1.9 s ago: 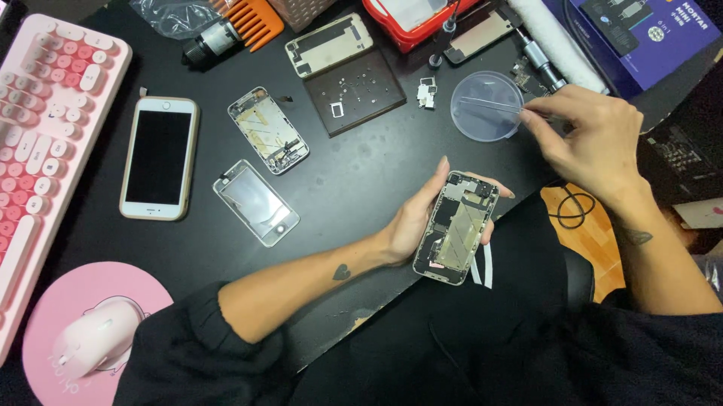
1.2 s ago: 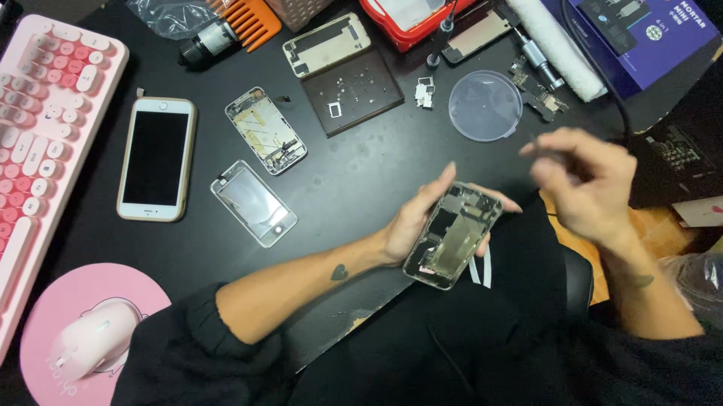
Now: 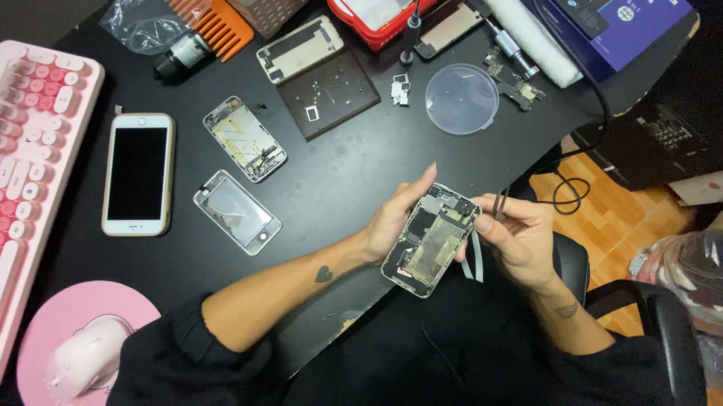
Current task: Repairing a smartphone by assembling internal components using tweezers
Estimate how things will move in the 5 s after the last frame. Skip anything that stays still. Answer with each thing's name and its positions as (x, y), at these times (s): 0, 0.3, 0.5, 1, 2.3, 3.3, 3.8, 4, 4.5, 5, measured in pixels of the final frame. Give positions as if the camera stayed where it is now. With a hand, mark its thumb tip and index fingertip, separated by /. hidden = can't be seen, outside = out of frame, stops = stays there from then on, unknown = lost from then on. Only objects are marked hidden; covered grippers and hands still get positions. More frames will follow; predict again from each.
left hand: (440, 170)/(465, 228) (442, 170)/(464, 226) (442, 171)/(462, 226) (443, 172)/(457, 225) (462, 172)/(460, 225) (461, 171)/(452, 226) stops

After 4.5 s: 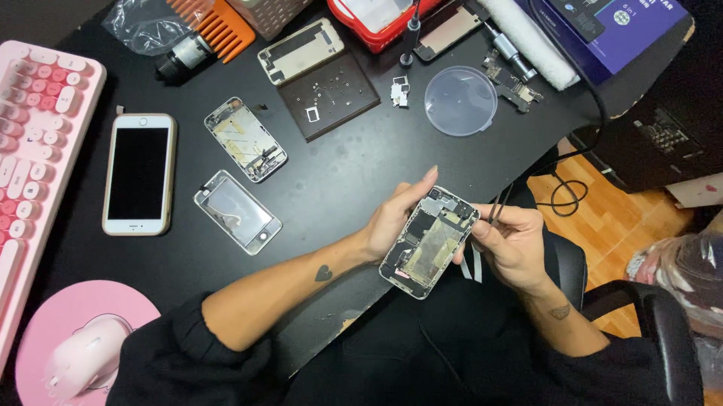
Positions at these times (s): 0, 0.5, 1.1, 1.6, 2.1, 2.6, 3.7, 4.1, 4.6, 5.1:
opened smartphone chassis with black interior: (429, 242) (429, 242) (428, 216) (470, 183) (461, 195) (459, 195) (484, 240) (489, 251) (486, 249) (446, 187)
metal tweezers: (497, 208) (498, 207) (501, 180) (552, 162) (555, 172) (557, 177) (622, 221) (634, 239) (631, 236) (615, 3)
left hand: (458, 170)/(448, 228) (456, 171)/(449, 226) (423, 144)/(459, 175) (457, 211)/(465, 149) (448, 221)/(464, 163) (453, 224)/(467, 162) (480, 272)/(499, 199) (486, 278)/(501, 206) (482, 276)/(496, 204) (445, 212)/(444, 160)
right hand: (460, 221)/(455, 204) (460, 221)/(453, 206) (478, 202)/(478, 175) (507, 192)/(505, 158) (509, 195)/(503, 188) (508, 198)/(498, 190) (551, 253)/(529, 224) (564, 275)/(531, 254) (560, 271)/(529, 249) (623, 27)/(616, 6)

